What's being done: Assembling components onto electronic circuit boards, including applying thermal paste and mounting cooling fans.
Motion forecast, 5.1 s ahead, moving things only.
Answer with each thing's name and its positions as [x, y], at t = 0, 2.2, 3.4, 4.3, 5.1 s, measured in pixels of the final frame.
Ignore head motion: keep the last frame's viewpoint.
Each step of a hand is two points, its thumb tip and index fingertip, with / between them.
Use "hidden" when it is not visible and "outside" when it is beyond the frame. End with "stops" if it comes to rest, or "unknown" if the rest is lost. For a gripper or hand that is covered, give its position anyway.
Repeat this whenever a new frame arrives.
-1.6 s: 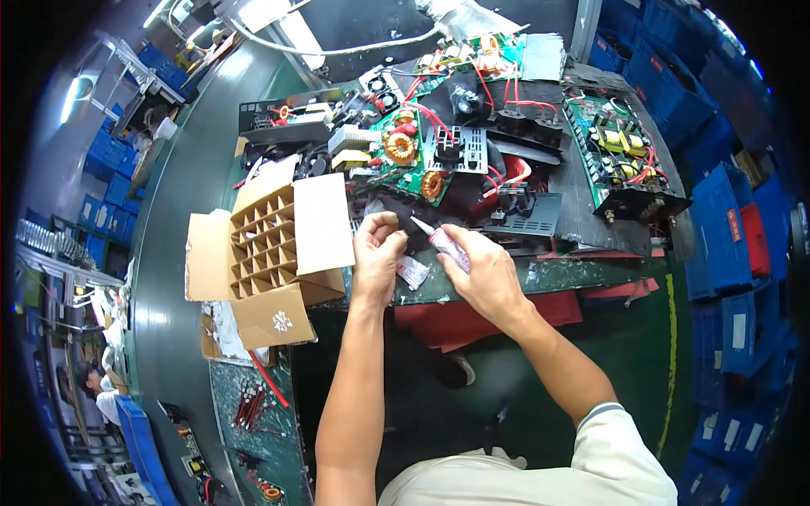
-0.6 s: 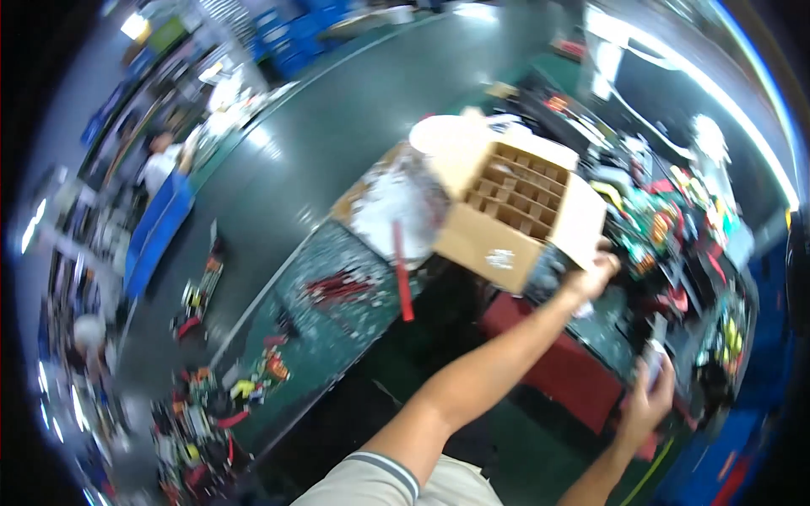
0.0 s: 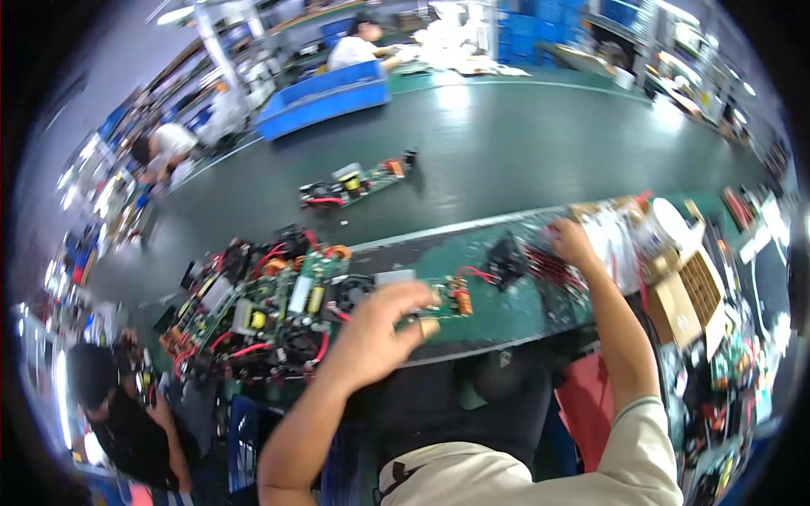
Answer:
green circuit board with fan and wired black panel: [353, 185] [353, 185] [353, 185] [410, 192] [643, 155]
left hand: [430, 326]/[432, 301] [354, 79]/[358, 81] [359, 310]/[339, 275] [355, 179]/[355, 185] [606, 97]/[603, 101]
right hand: [551, 235]/[549, 226] [399, 203]/[400, 193] [453, 274]/[448, 256] [477, 162]/[518, 151] [743, 222]/[742, 220]

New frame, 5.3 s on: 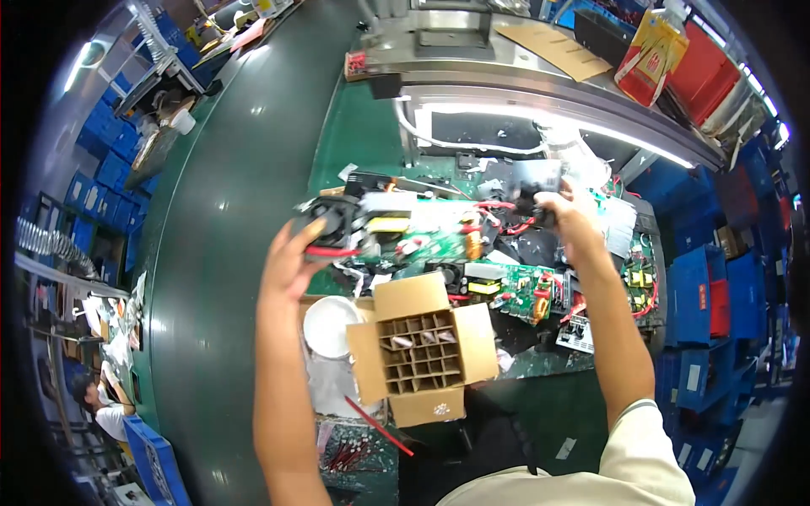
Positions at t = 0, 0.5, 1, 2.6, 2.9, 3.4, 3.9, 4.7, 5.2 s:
green circuit board with fan and wired black panel: [399, 230] [474, 229] hidden hidden hidden hidden hidden hidden hidden
left hand: [308, 230]/[308, 222] [418, 212]/[407, 210] outside outside outside outside outside stops
right hand: [530, 200]/[535, 178] [581, 209]/[582, 202] unknown

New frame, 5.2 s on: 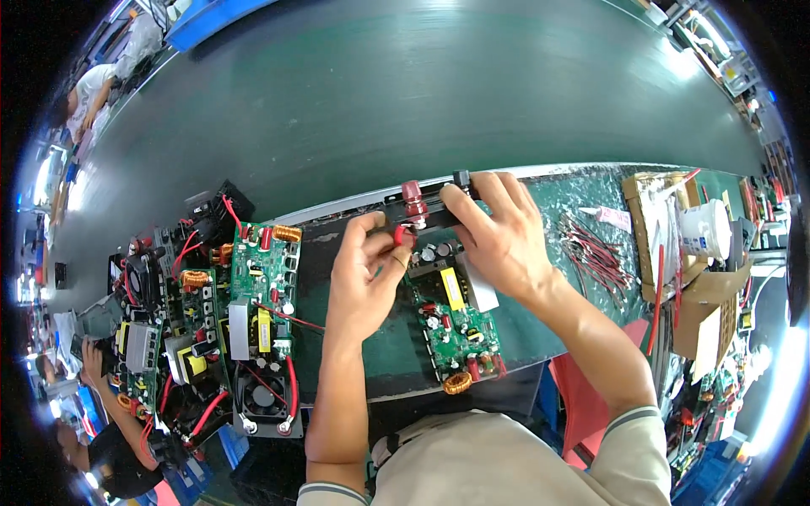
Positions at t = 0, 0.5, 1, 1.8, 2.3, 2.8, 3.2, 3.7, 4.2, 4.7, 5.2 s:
green circuit board with fan and wired black panel: [452, 297] [458, 301] [473, 305] [475, 298] [476, 302] [480, 311] [484, 309] [475, 301] [464, 298] [469, 322] [484, 302]
left hand: [403, 249]/[386, 216] [422, 233]/[401, 216] [429, 269]/[412, 237] [424, 246]/[410, 214] [429, 227]/[401, 197] [469, 286]/[492, 211] [454, 297]/[482, 217] [442, 279]/[441, 254] [429, 256]/[375, 212] [478, 291]/[500, 222] [456, 293]/[477, 237]
right hand: [464, 221]/[449, 192] [454, 239]/[435, 187] [435, 134]/[395, 193] [476, 236]/[456, 216] [472, 242]/[459, 229] [465, 239]/[454, 227] [464, 235]/[459, 226] [467, 240]/[457, 235] [479, 239]/[477, 233] [485, 237]/[479, 230] [469, 243]/[465, 244]

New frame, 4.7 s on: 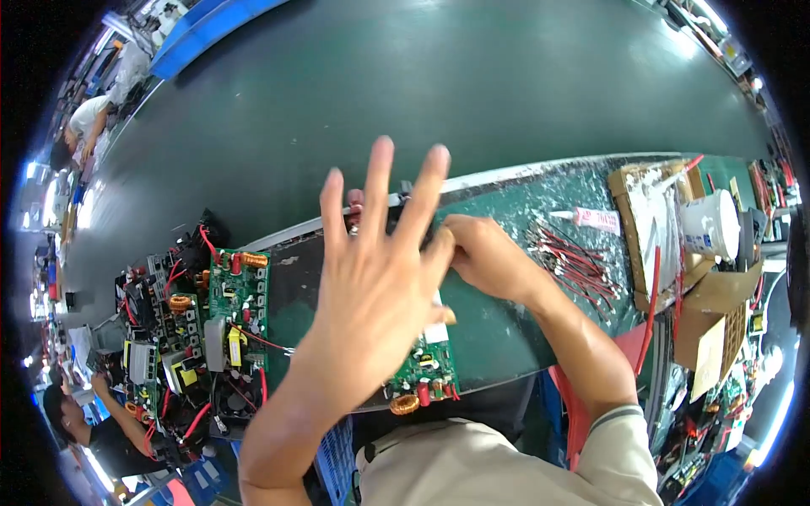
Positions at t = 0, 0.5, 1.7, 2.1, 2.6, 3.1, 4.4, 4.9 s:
white and pink glue tube: [592, 219] [592, 219] [592, 219] [592, 219] [571, 214] [526, 228] [513, 248] [521, 265]
green circuit board with fan and wired black panel: [423, 344] [431, 325] [433, 330] [429, 326] [465, 361] [475, 393] stops
left hand: [429, 313]/[445, 240] [408, 314]/[427, 257] [404, 302]/[410, 258] [396, 302]/[409, 257] [433, 291]/[459, 224] [524, 226]/[452, 139] [489, 269]/[423, 168] [503, 289]/[455, 180]
right hand: [447, 251]/[441, 244] [430, 258]/[427, 259] [421, 258]/[419, 258] [415, 254]/[414, 242] [576, 215]/[573, 189] [517, 264]/[545, 206] [577, 239]/[545, 262] [574, 247]/[530, 224]

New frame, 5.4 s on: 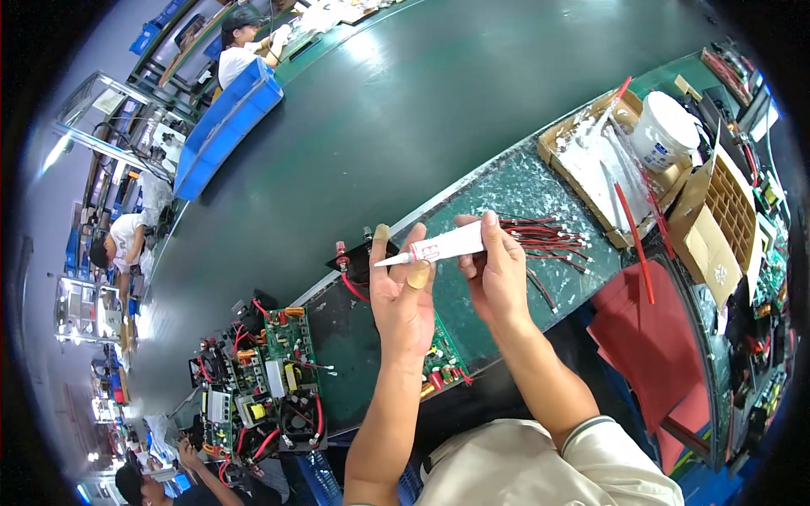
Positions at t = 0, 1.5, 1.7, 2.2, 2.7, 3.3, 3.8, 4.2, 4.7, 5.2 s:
white and pink glue tube: [443, 247] [468, 254] [464, 255] [467, 255] [461, 259] stops
green circuit board with fan and wired black panel: [435, 352] [415, 324] stops
left hand: [422, 262]/[384, 227] [403, 313]/[406, 268] [398, 310]/[402, 271] [399, 310]/[402, 270] [398, 310]/[402, 271] [404, 311]/[401, 270] [405, 311]/[401, 270] [404, 311]/[402, 270] [393, 311]/[400, 270] [396, 310]/[401, 272]
right hand: [493, 213]/[457, 223] [492, 234]/[467, 245] [487, 235]/[463, 245] [492, 235]/[467, 246] [481, 242]/[460, 250] [477, 242]/[457, 251] stops

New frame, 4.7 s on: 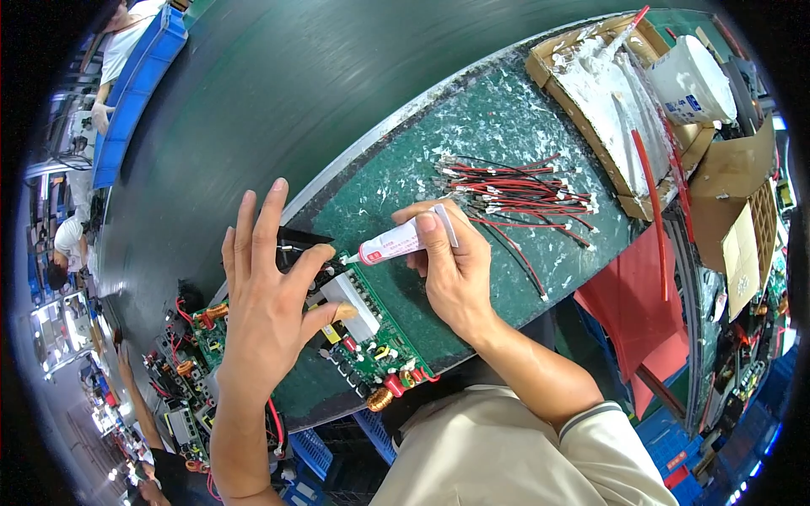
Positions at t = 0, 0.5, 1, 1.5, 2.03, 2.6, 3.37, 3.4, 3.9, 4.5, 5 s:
white and pink glue tube: [399, 240] [398, 239] [401, 238] [491, 110] [513, 128] stops
green circuit board with fan and wired black panel: [349, 329] [352, 327] [352, 325] [346, 316] [366, 324] [333, 358] [312, 332] [312, 335] [299, 354] [296, 360] [296, 360]
red and black lead wire with white connector: hidden hidden hidden hidden hidden hidden hidden hidden hidden [518, 189] [605, 138]
left hand: [322, 309]/[320, 256] [325, 308]/[321, 259] [333, 304]/[322, 256] [305, 325]/[269, 266] [353, 309]/[393, 271] [313, 336]/[342, 311] [315, 340]/[293, 276] [313, 339]/[292, 278] [274, 350]/[247, 310] [374, 397]/[380, 381] [393, 375]/[392, 355]
right hand: [423, 213]/[397, 222] [424, 211]/[399, 216] [430, 209]/[404, 215] [526, 73]/[510, 77] [468, 360]/[486, 312] [556, 363]/[579, 324] [405, 159]/[415, 97] [410, 160]/[422, 94] [428, 181]/[438, 146] [516, 203]/[519, 188] [664, 100]/[646, 93]

